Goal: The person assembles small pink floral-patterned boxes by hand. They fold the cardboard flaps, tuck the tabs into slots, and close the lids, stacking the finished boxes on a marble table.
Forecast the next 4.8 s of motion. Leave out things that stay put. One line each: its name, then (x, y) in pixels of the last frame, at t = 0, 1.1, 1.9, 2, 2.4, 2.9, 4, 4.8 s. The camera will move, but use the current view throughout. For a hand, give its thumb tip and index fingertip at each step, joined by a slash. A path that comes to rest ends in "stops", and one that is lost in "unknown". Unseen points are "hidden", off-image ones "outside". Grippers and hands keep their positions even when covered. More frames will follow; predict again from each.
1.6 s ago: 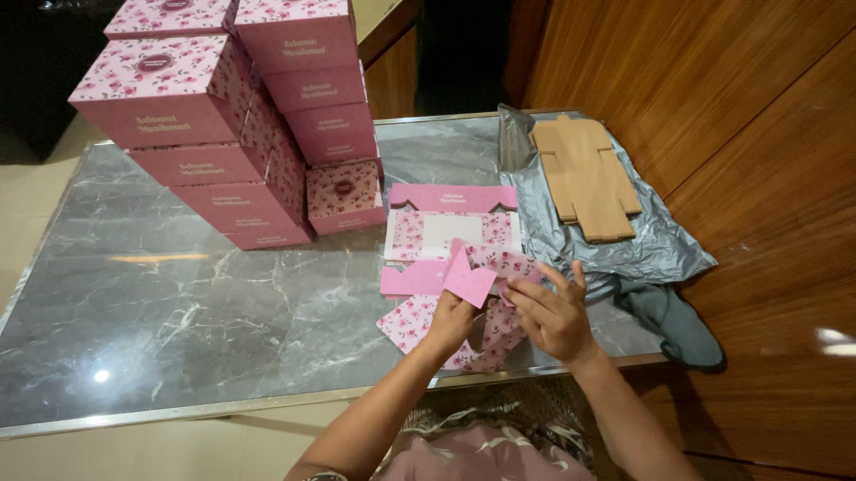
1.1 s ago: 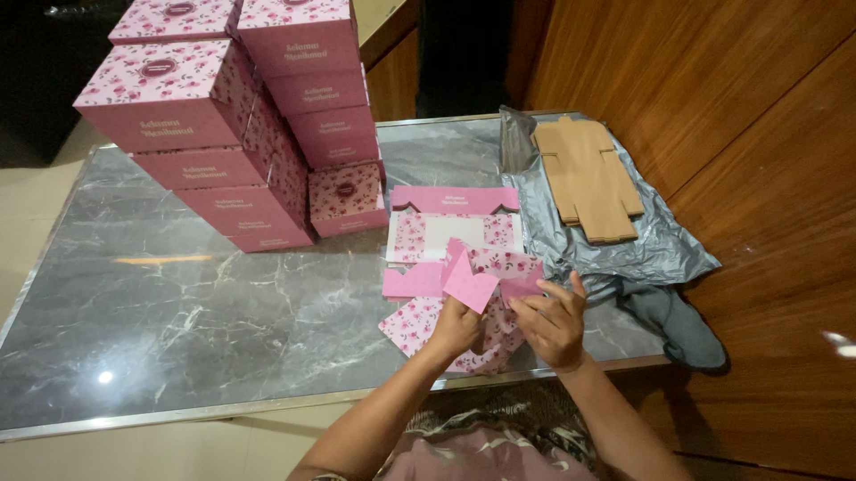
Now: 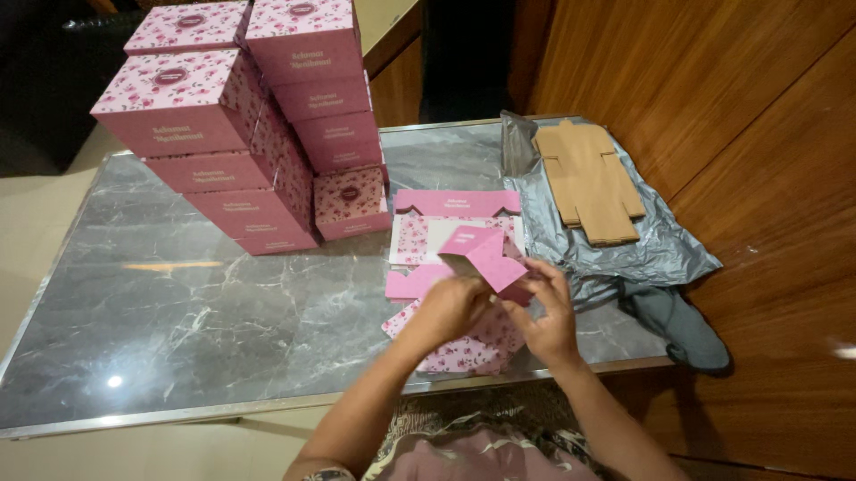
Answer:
pink floral cardboard box: (481, 274) (424, 281) (463, 255) (463, 255) (464, 247) (474, 243) (475, 235) (474, 234)
left hand: (485, 295)/(490, 293) (497, 263)/(509, 256) (420, 321)/(429, 304) (426, 321)/(440, 300) (431, 292)/(430, 282) (447, 277)/(445, 271) (456, 273)/(454, 268) (459, 280)/(463, 268)
right hand: (502, 304)/(513, 283) (461, 361)/(449, 331) (482, 303)/(476, 288) (487, 302)/(476, 300) (487, 295)/(482, 290) (493, 282)/(503, 284) (486, 277)/(491, 274) (482, 278)/(492, 270)

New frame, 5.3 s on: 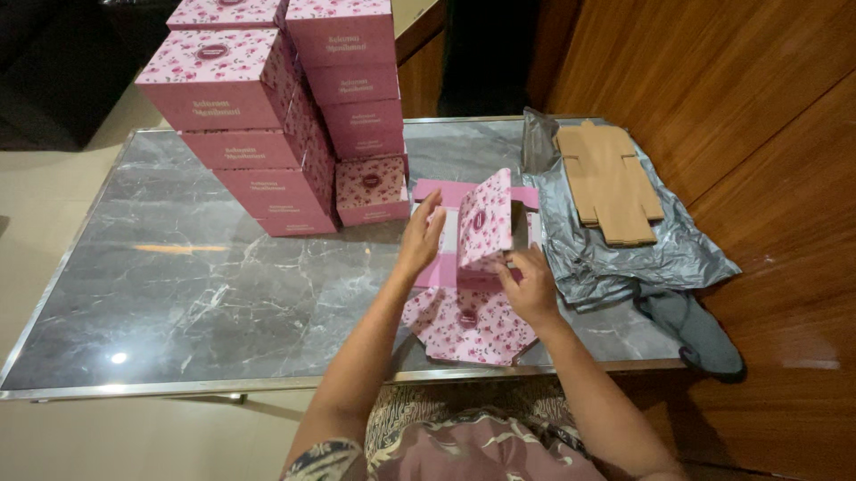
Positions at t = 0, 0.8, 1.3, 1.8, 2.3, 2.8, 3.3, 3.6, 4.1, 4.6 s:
pink floral cardboard box: (490, 230) (488, 258) (492, 269) (487, 274) (486, 274) (481, 280) (476, 268) stops
left hand: (442, 210)/(436, 189) (449, 257)/(433, 235) (446, 256)/(445, 245) (445, 263)/(449, 267) (452, 263)/(446, 272) (455, 300)/(435, 245) (448, 301)/(424, 236) (451, 293)/(433, 228) (443, 267)/(434, 230) (444, 270)/(432, 231)
right hand: (497, 265)/(505, 259) (547, 273)/(559, 241) (521, 276)/(541, 247) (513, 276)/(536, 247) (513, 274)/(537, 245) (516, 290)/(538, 266) (514, 305)/(552, 294) (518, 289)/(538, 247) (508, 283)/(521, 250) (507, 279)/(516, 251)

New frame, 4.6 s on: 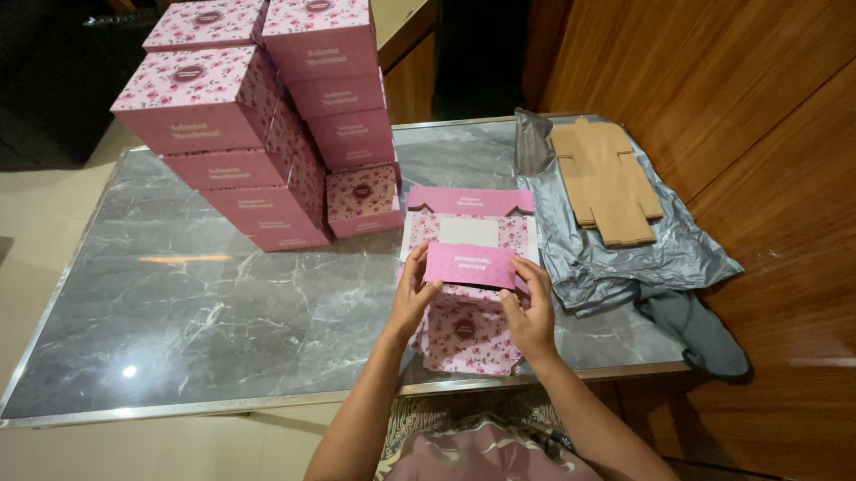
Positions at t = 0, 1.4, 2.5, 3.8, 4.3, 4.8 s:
pink floral cardboard box: (471, 277) (475, 273) (467, 285) (358, 181) stops
flat pink floral box blank: (469, 234) (469, 234) (469, 234) (469, 234) (469, 234) (465, 270)
left hand: (440, 283)/(427, 242) (454, 287)/(427, 247) (445, 279)/(426, 243) (345, 234)/(340, 223) (418, 310)/(406, 285) (400, 306)/(382, 278)
right hand: (505, 289)/(512, 260) (521, 277)/(525, 276) (492, 293)/(494, 262) (404, 185)/(402, 187) (470, 369)/(455, 322) (506, 339)/(503, 341)

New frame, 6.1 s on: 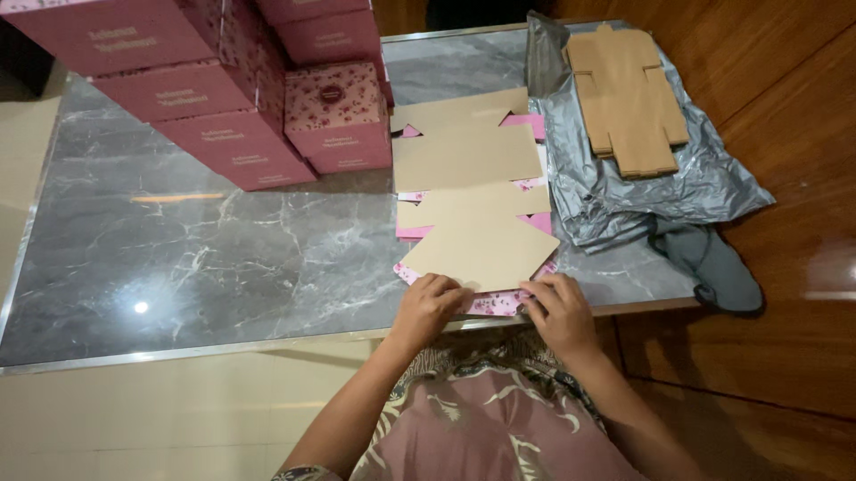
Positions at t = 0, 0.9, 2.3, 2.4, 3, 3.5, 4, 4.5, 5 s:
flat pink floral box blank: (471, 191) (472, 186) (472, 190) (469, 189) (473, 170) (472, 197) (469, 210) (468, 203) (462, 194)
left hand: (457, 302)/(469, 290) (463, 282)/(461, 275) (424, 277)/(390, 233) (423, 271)/(392, 225) (432, 256)/(431, 225) (414, 280)/(428, 245) (421, 288)/(437, 274) (436, 270)/(425, 251) (442, 249)/(405, 211)
right hand: (525, 300)/(527, 281) (505, 277)/(518, 272) (522, 279)/(569, 237) (533, 271)/(576, 235) (541, 230)/(577, 178) (557, 259)/(539, 247) (556, 273)/(569, 239) (530, 237)/(542, 221) (518, 228)/(512, 206)

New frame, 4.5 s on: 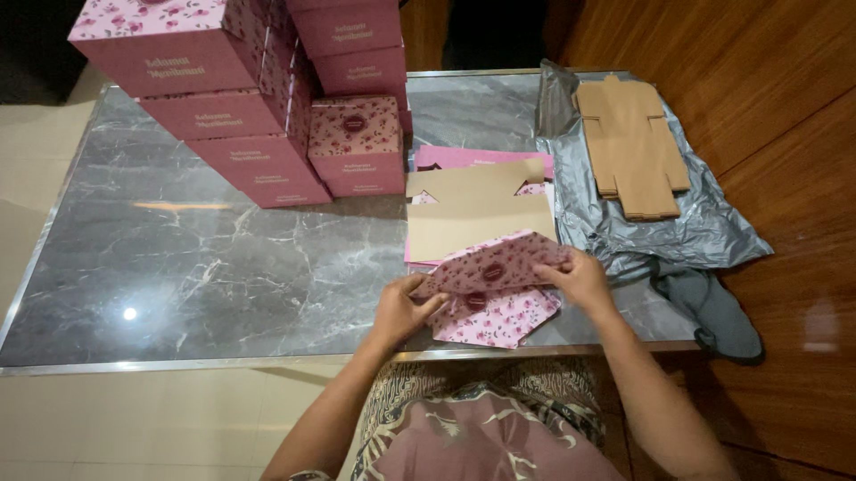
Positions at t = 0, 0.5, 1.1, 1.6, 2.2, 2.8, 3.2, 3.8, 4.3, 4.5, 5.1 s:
flat pink floral box blank: (481, 238) (480, 232) (481, 228) (481, 231) (485, 230) (483, 255) (476, 271) (483, 259) (479, 252) stops
left hand: (444, 299)/(434, 279) (451, 279)/(417, 239) (471, 303)/(468, 261) (488, 350)/(472, 283) (436, 264)/(422, 228) (424, 313)/(429, 313) (404, 288)/(417, 281) (415, 284)/(431, 286) (480, 298)/(488, 268) (516, 283)/(517, 239) (509, 274)/(502, 234)
right hand: (537, 271)/(549, 256) (526, 262)/(521, 241) (491, 274)/(476, 241) (484, 327)/(496, 284) (543, 294)/(600, 235) (550, 313)/(536, 299) (541, 333)/(522, 323) (540, 256)/(539, 267) (528, 246)/(537, 256) (527, 245)/(537, 253) (541, 241)/(575, 205)

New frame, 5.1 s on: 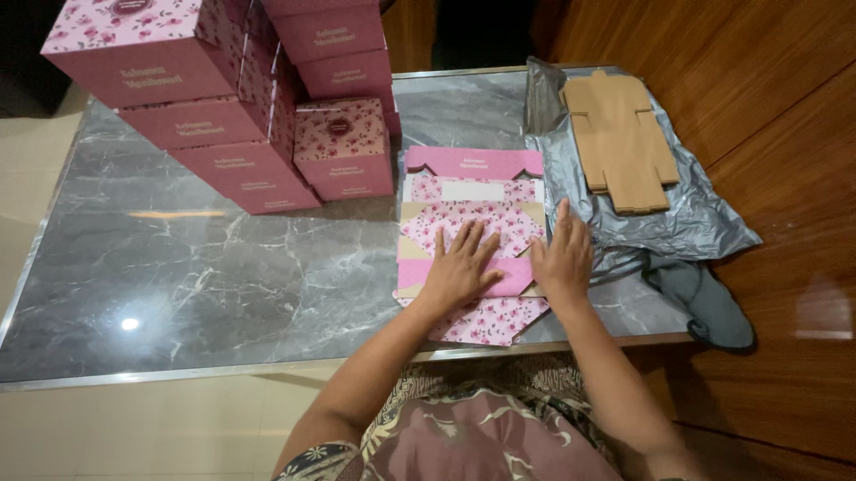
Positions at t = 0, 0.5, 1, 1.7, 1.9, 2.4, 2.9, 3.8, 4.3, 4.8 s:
flat pink floral box blank: (473, 249) (479, 253) (479, 263) (477, 284) (465, 269) (455, 280) (450, 283) (450, 290) stops
left hand: (503, 272)/(495, 233) (469, 256)/(480, 221) (438, 283)/(404, 232) (394, 282)/(398, 290) (368, 260)/(379, 260) (493, 310)/(484, 262) (500, 320)/(487, 263) (491, 297)/(468, 245) (491, 297)/(466, 246) (482, 293)/(460, 241)
right hand: (533, 238)/(567, 201) (487, 322)/(501, 282) (537, 297)/(559, 261) (556, 248)/(563, 219) (520, 257)/(542, 212) (527, 248)/(553, 207) (515, 280)/(502, 221) (471, 261)/(472, 219) (517, 294)/(527, 254) (514, 303)/(525, 247)

